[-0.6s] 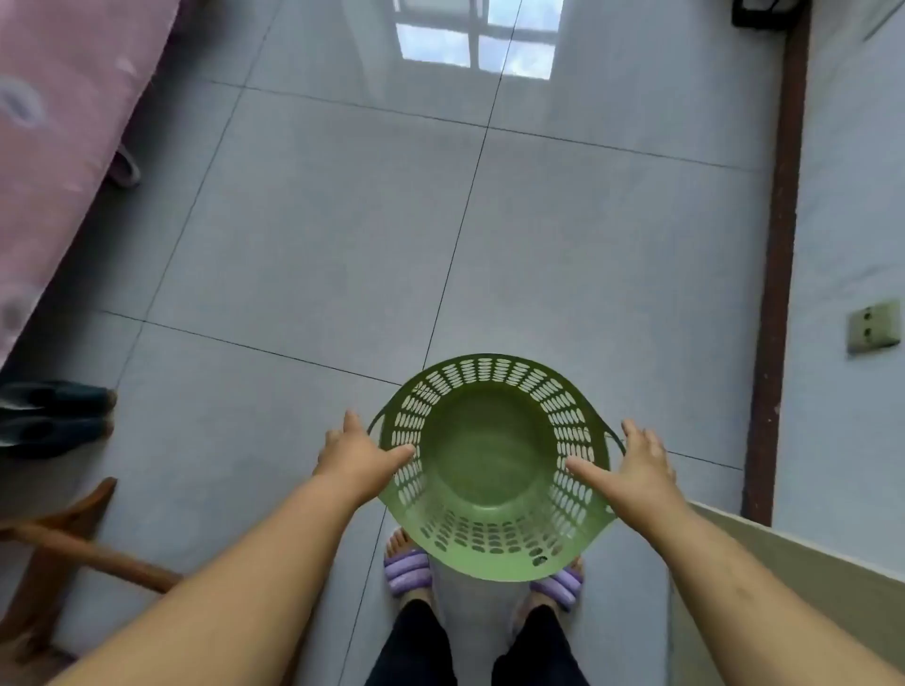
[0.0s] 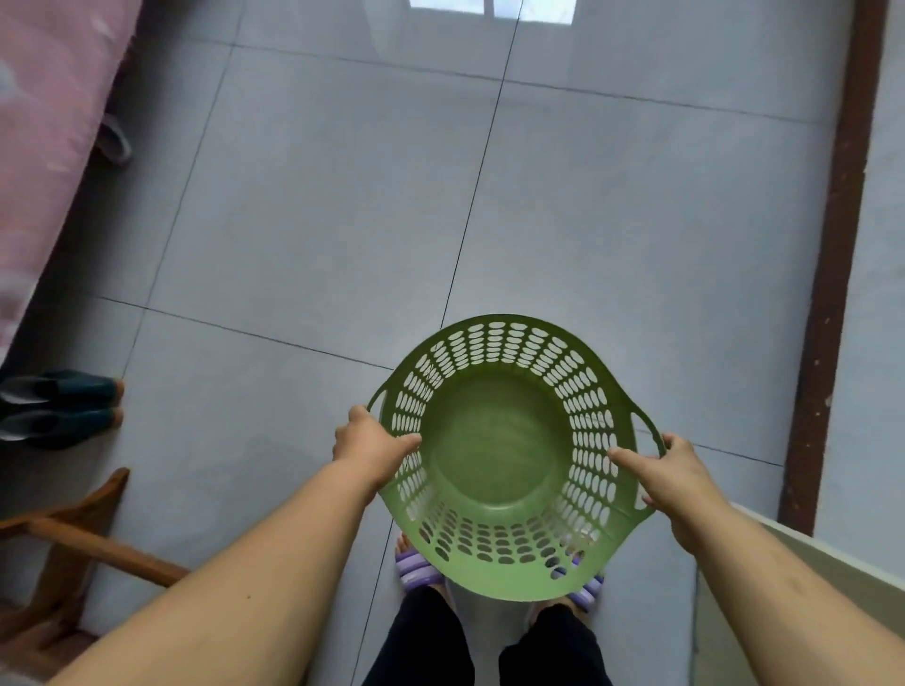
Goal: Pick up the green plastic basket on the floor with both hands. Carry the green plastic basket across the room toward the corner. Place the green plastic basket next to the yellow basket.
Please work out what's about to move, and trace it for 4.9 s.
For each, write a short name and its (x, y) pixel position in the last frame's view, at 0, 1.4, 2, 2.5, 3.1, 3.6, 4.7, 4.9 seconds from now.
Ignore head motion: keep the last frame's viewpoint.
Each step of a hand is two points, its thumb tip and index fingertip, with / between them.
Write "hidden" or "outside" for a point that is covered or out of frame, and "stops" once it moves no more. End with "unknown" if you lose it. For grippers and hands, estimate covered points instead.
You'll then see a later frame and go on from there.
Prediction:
green plastic basket: (506, 455) outside outside outside outside outside outside outside
left hand: (417, 435)/(372, 422) outside outside outside outside outside outside outside
right hand: (607, 450)/(645, 440) outside outside outside outside outside outside outside

